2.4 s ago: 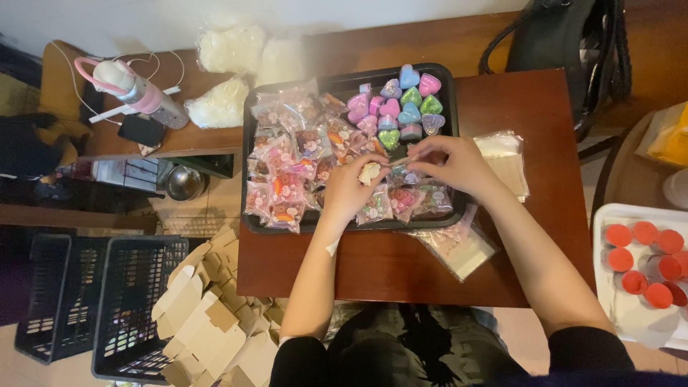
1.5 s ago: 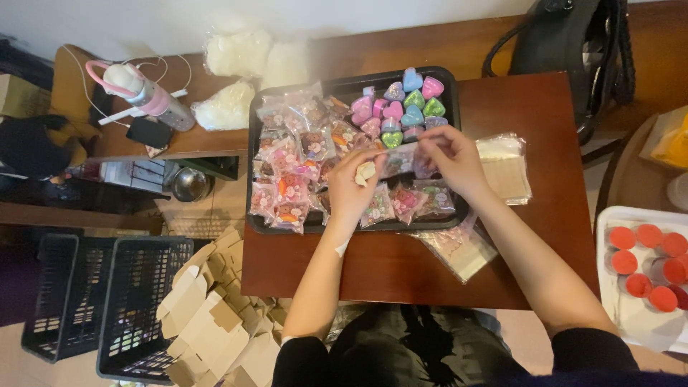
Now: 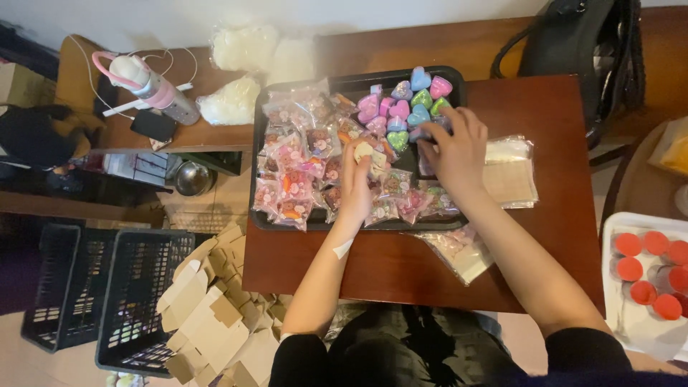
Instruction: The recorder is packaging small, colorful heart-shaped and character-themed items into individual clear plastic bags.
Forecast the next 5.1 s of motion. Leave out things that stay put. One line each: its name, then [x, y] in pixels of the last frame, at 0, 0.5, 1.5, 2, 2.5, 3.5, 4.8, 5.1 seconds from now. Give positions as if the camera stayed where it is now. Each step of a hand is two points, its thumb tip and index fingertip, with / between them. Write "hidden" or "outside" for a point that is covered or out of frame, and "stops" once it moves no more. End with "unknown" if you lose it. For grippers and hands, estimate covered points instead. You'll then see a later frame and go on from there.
cream wiping cloth: [368, 156] [367, 150] [382, 149] [384, 148] [387, 147] [419, 143] hidden [415, 156]
pink and blue heart-shaped box: [419, 134] [422, 138] [397, 160] [400, 180] [401, 171] [402, 157] [401, 159] [396, 151]
left hand: [367, 157]/[371, 144] [368, 156]/[373, 143] [386, 159]/[397, 141] [394, 162]/[401, 147] [388, 159]/[386, 144] [409, 174]/[391, 148] [410, 171]/[389, 147] [407, 164]/[383, 138]
right hand: [422, 144]/[427, 128] [423, 148]/[423, 132] [396, 187]/[406, 171] [406, 168]/[402, 155] [409, 168]/[412, 170] [422, 150]/[403, 139] [414, 159]/[409, 150] [468, 158]/[467, 144]

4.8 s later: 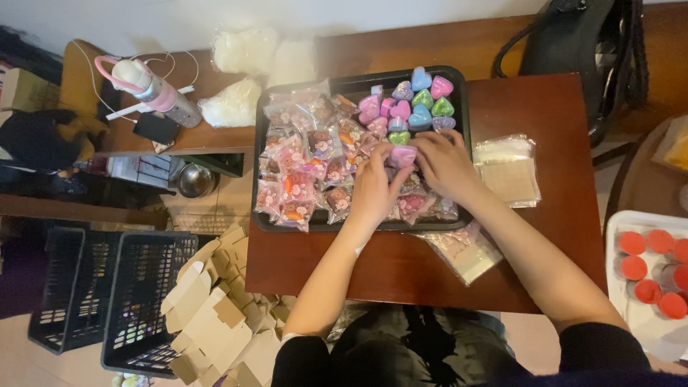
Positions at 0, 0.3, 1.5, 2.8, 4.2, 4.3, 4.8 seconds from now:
pink and blue heart-shaped box: [402, 157] [397, 148] [484, 150] [442, 143] [496, 200] stops
clear bag with pink printed backing: [509, 178] [509, 178] [506, 161] hidden [551, 139] [558, 135] [536, 134]
left hand: [411, 168]/[390, 145] [408, 162]/[384, 136] [490, 160]/[474, 140] [439, 140]/[433, 135] [503, 209]/[493, 182] [501, 208]/[490, 182] [501, 210]/[491, 174]
right hand: [416, 156]/[410, 147] [469, 155]/[468, 141] [504, 151]/[507, 141] [442, 182]/[452, 156] [555, 138]/[552, 125] [553, 126]/[556, 125] [530, 133]/[538, 126]

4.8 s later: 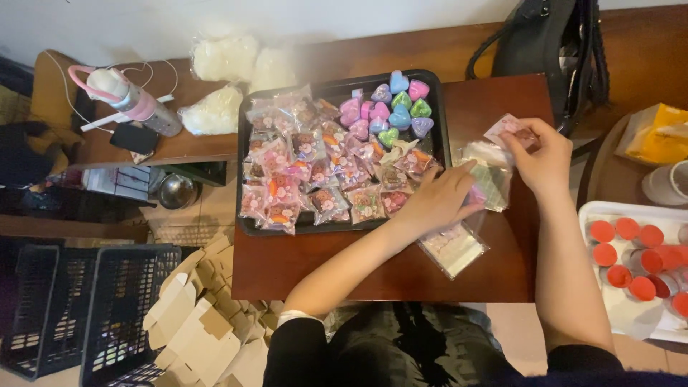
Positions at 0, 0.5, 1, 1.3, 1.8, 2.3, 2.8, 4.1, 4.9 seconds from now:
pink and blue heart-shaped box: [474, 197] [471, 183] [467, 166] [424, 171] [385, 150] [421, 170] [420, 174] [428, 166] [423, 174]
clear bag with pink printed backing: [511, 132] [514, 128] [518, 133] [471, 149] [446, 160] [451, 146] [432, 156] [405, 190] [407, 192]
left hand: [482, 207]/[471, 173] [492, 186]/[478, 165] [457, 157]/[472, 157] [409, 167]/[431, 164] [386, 159]/[388, 144] [420, 191]/[418, 157] [424, 197]/[419, 164] [412, 187]/[391, 143] [417, 193]/[397, 145]
right hand: [505, 133]/[513, 126] [518, 127]/[520, 123] [508, 135]/[517, 136] [459, 154]/[466, 139] [434, 160]/[431, 159] [443, 156]/[442, 147] [430, 162]/[433, 152] [434, 175]/[436, 156] [429, 183]/[434, 165]

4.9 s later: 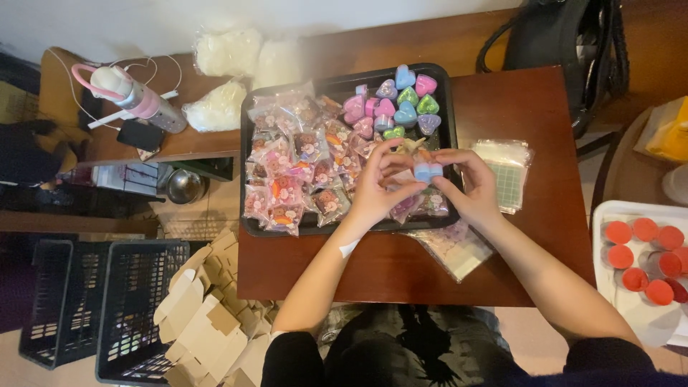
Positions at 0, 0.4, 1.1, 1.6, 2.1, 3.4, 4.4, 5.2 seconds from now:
pink and blue heart-shaped box: [428, 170] [425, 174] [410, 174] [415, 178] [420, 181] [424, 185] [421, 186] [413, 178]
clear bag with pink printed backing: [412, 189] [416, 187] [414, 185] [413, 182] [420, 180] [424, 183] [421, 184] [413, 177]
left hand: [422, 190]/[402, 140] [426, 192]/[406, 140] [420, 183]/[400, 140] [418, 180]/[405, 146] [411, 176]/[403, 154] [410, 178]/[410, 168] [399, 172]/[408, 166] [397, 170]/[396, 146]
right hand: [435, 180]/[440, 161] [430, 181]/[433, 165] [431, 185]/[422, 170] [428, 182]/[430, 164] [442, 166]/[448, 151] [441, 167]/[438, 161] [446, 170]/[438, 170] [435, 176]/[442, 156]

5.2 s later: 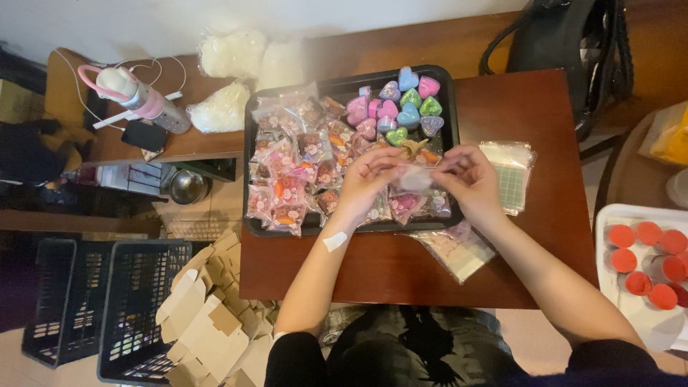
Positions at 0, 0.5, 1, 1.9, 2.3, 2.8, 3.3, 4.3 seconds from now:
cream wiping cloth: [415, 147] [415, 147] [415, 147] [362, 152] [379, 162] [390, 151] [401, 168] [393, 142]
blue heart-shaped box: [409, 115] [409, 115] [409, 115] [410, 120] [405, 134] [405, 145] [405, 147] [404, 151]
clear bag with pink printed backing: [415, 178] [386, 182] [384, 174] hidden hidden hidden hidden hidden
left hand: [399, 171]/[398, 148] [390, 193]/[393, 171] [394, 173]/[391, 164] [359, 151]/[346, 135] [368, 154]/[357, 139] [377, 157]/[378, 132] [390, 171]/[393, 161] [388, 164]/[382, 131]
right hand: [437, 178]/[444, 157] [421, 185]/[420, 158] [431, 170]/[429, 149] [413, 140]/[410, 107] [410, 142]/[406, 121] [399, 156]/[399, 132] [401, 163]/[396, 142] [397, 163]/[399, 137]

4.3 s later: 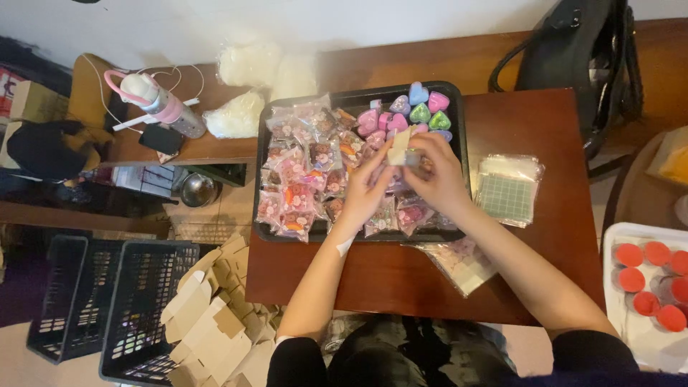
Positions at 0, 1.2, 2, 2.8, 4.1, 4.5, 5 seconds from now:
cream wiping cloth: [400, 148] [393, 152] [389, 160] hidden [431, 182] [431, 182] hidden
blue heart-shaped box: [411, 158] [406, 162] [448, 176] [446, 175] hidden hidden hidden
clear bag with green grid backing: [504, 196] [504, 196] [504, 196] [505, 185] [528, 147] [592, 121] [436, 191]
left hand: [394, 171]/[389, 138] [391, 170]/[390, 152] [375, 161]/[378, 156] [410, 176]/[411, 173] [484, 202]/[463, 207] [478, 196]/[472, 199] [426, 166]/[433, 164]
right hand: [403, 170]/[406, 144] [402, 174]/[394, 148] [448, 191]/[443, 170] [501, 209]/[500, 183] [528, 125]/[532, 126] [602, 102]/[606, 104] [422, 181]/[428, 174]

